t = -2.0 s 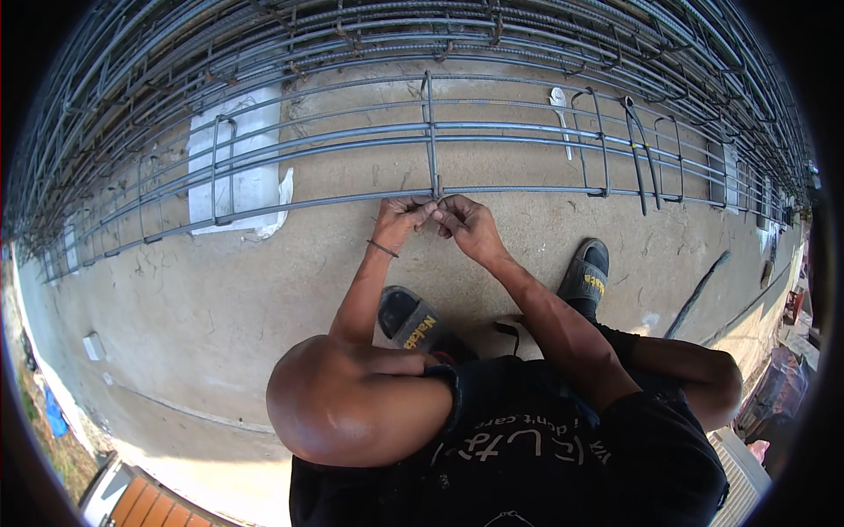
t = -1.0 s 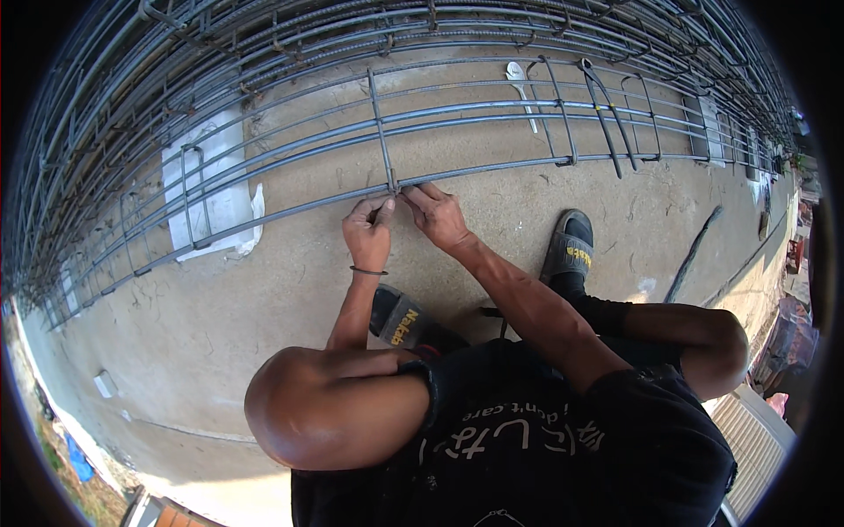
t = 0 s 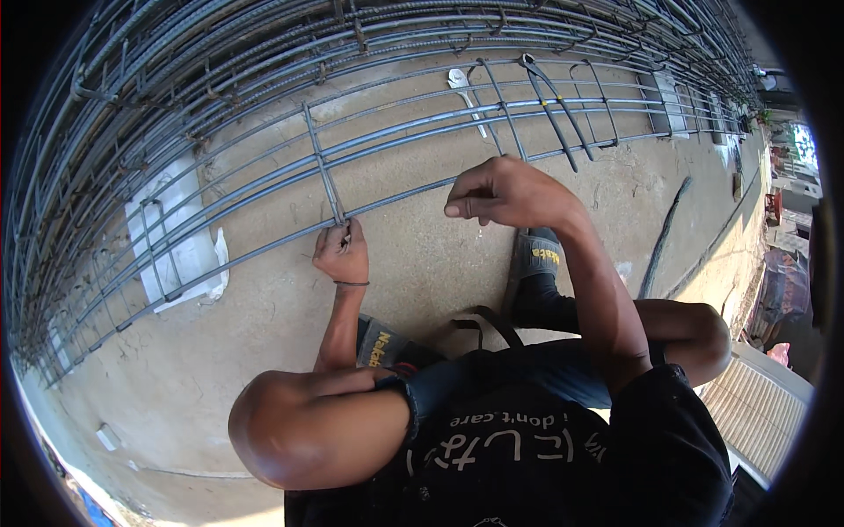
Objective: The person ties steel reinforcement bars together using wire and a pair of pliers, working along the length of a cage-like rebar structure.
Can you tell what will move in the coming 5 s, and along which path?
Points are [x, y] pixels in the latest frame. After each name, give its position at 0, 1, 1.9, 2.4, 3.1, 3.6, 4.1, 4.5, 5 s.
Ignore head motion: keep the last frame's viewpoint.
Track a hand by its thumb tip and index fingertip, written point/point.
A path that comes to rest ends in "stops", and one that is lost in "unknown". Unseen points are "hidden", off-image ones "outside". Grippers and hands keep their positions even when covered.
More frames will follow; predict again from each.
steel pincer pliers with yellow bands: [554, 105] [420, 239] [417, 235] [410, 233] [412, 238] [407, 242] [405, 248] [407, 246] [412, 229]
short twisted tie wire: [343, 224] [362, 218] [356, 216] [352, 216] [351, 219] [349, 216] [350, 221] [345, 221] [341, 217]
left hand: [351, 217]/[345, 222] [364, 224]/[364, 217] [378, 233]/[379, 209] [364, 232]/[375, 216] [371, 230]/[374, 216] [402, 216]/[407, 205] [400, 214]/[402, 213] [376, 210]/[387, 230] [388, 195]/[389, 206]
right hand: [455, 208]/[461, 201] [447, 263]/[432, 234] [434, 257]/[425, 223] [430, 251]/[422, 220] [433, 253]/[426, 237] [429, 254]/[421, 231] [422, 264]/[418, 252] [430, 265]/[420, 267] [443, 238]/[443, 218]

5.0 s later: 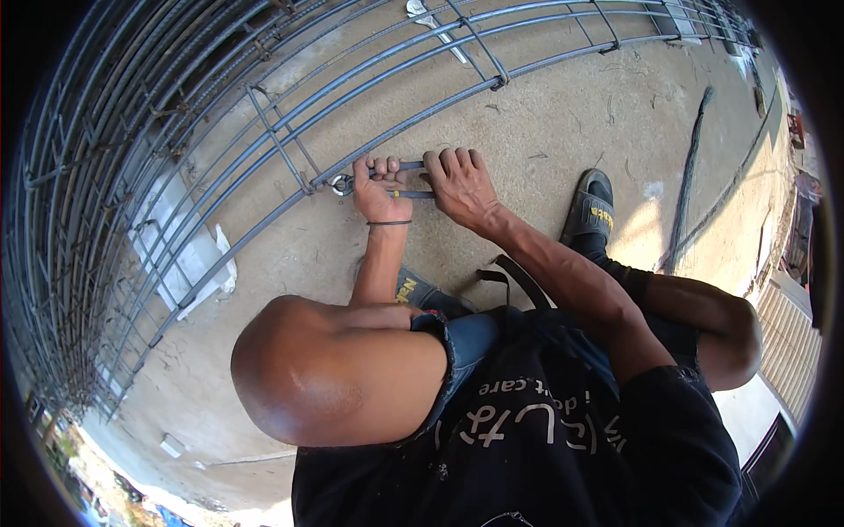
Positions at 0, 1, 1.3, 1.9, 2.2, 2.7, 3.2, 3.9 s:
steel pincer pliers with yellow bands: [396, 180] [396, 187] [391, 187] [392, 189] [394, 187] [389, 202] stops
left hand: [365, 151]/[369, 162] [369, 157]/[369, 180] [379, 168]/[382, 158] [369, 157]/[368, 180] [373, 158]/[374, 170] [366, 182]/[376, 164] [377, 193]/[371, 153] [386, 200]/[378, 157]
right hand: [437, 181]/[432, 160] [436, 199]/[427, 166] [417, 192]/[425, 183] [442, 201]/[435, 169] [434, 203]/[431, 181] [417, 226]/[423, 225] [429, 211]/[411, 181] [432, 225]/[415, 188]

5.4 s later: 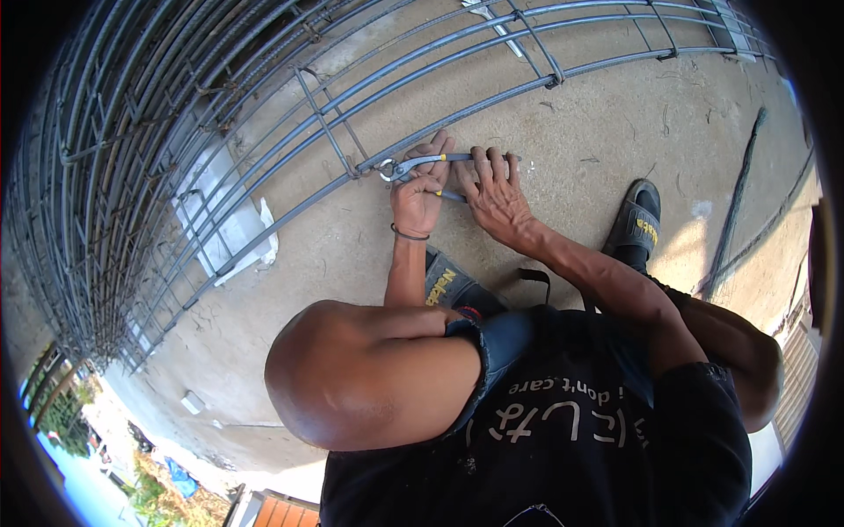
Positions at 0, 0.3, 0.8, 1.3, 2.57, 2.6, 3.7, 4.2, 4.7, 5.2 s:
steel pincer pliers with yellow bands: [440, 175] [441, 175] [438, 176] [441, 177] [439, 196] [438, 196] [442, 195] [442, 200] [467, 186] [467, 186]
left hand: [435, 188]/[432, 142] [433, 186]/[432, 141] [430, 186]/[429, 139] [430, 183]/[432, 146] [414, 158]/[423, 182] [414, 156]/[423, 180] [421, 155]/[424, 173] [408, 190]/[410, 185] [367, 187]/[342, 171] [369, 170]/[352, 167]
right hand: [474, 196]/[463, 160] [470, 196]/[462, 160] [468, 197]/[458, 162] [468, 195]/[458, 164] [487, 229]/[470, 231] [485, 224]/[470, 218] [474, 222]/[464, 203] [476, 223]/[460, 230] [487, 152]/[481, 123] [467, 124]/[465, 100]

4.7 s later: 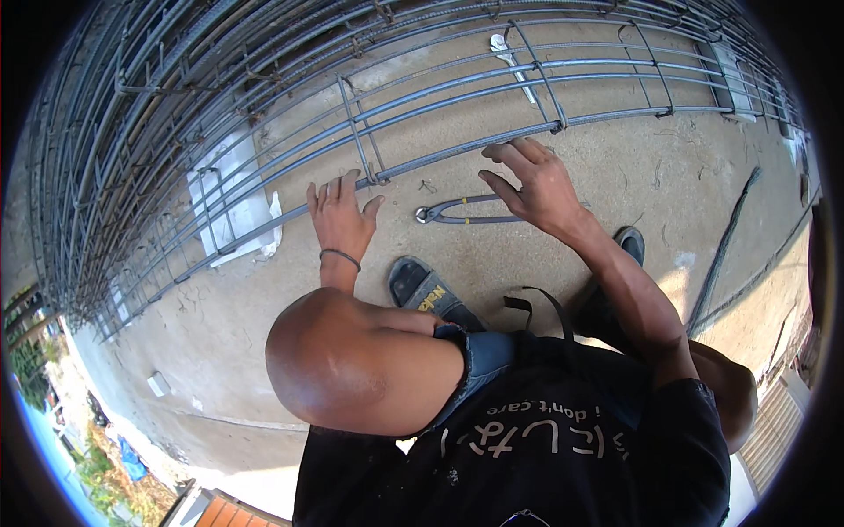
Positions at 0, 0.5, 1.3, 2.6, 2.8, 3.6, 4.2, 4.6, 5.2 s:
left hand: [378, 197]/[359, 178] [383, 183]/[368, 177] [238, 242]/[237, 245] [259, 240]/[249, 243] [260, 241]/[250, 245] [254, 244]/[245, 247] [258, 247]/[243, 243] [244, 254]/[230, 252] [246, 86]/[246, 77]
right hand: [492, 181]/[491, 155] [478, 156]/[479, 134] [418, 180]/[426, 153] [426, 177]/[423, 153] [432, 180]/[425, 153] [409, 183]/[438, 170] [461, 138]/[460, 117] [617, 91]/[606, 74] [725, 255]/[725, 254]

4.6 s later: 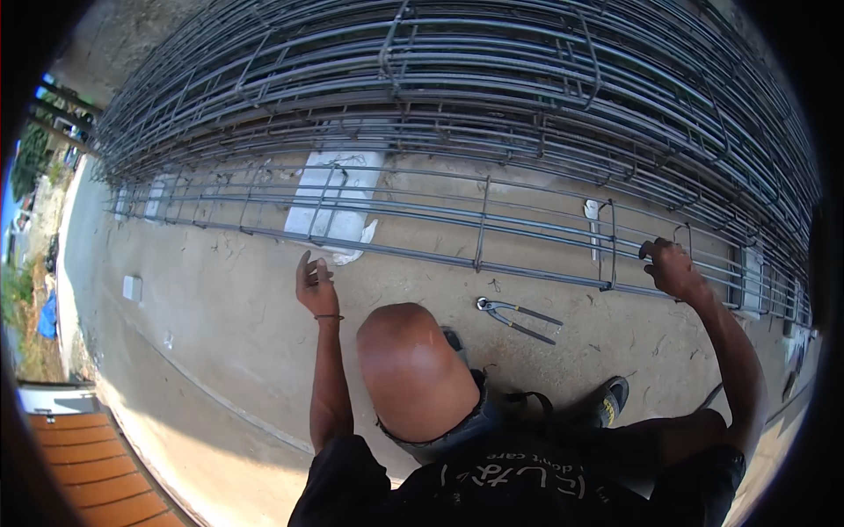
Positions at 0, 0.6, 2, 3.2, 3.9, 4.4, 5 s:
thin folded length of tie wire: hidden hidden [622, 204] [324, 258] [247, 275] [288, 305] [233, 292]
left hand: [322, 261]/[309, 252] [440, 152]/[435, 143] [645, 239]/[622, 202] [267, 239]/[279, 230] [242, 241]/[253, 225] [227, 251]/[240, 231] [195, 261]/[198, 254]
right hand: [649, 271]/[646, 257] [692, 422]/[693, 422] [633, 252]/[633, 239] [380, 278]/[384, 281] [216, 221]/[228, 224] [243, 255]/[260, 255] [245, 316]/[262, 314]

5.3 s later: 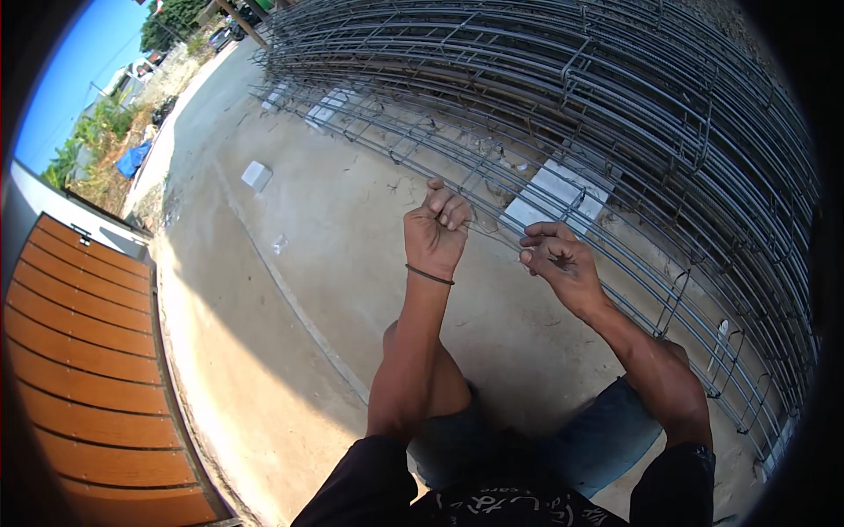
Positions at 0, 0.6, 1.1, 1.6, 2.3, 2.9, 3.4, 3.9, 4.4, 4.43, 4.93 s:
thin folded length of tie wire: [494, 238] [487, 269] [478, 252] [483, 262] [497, 284] [483, 293] [491, 272] [490, 248] [482, 250] [487, 249] [471, 207]
left hand: [439, 207]/[430, 182] [439, 198]/[453, 198] [409, 186]/[419, 185] [429, 190]/[435, 188] [475, 209]/[484, 212] [456, 223]/[457, 222] [452, 205]/[467, 206] [441, 197]/[460, 192] [444, 196]/[450, 197] [447, 195]/[451, 195] [424, 139]/[430, 135]
right hand: [524, 258]/[529, 265] [501, 288]/[499, 276] [508, 290]/[500, 291] [499, 293]/[493, 303] [513, 272]/[492, 291] [497, 321]/[491, 307] [518, 295]/[515, 287] [509, 285]/[499, 286] [529, 284]/[518, 270] [532, 280]/[522, 267] [512, 241]/[503, 242]

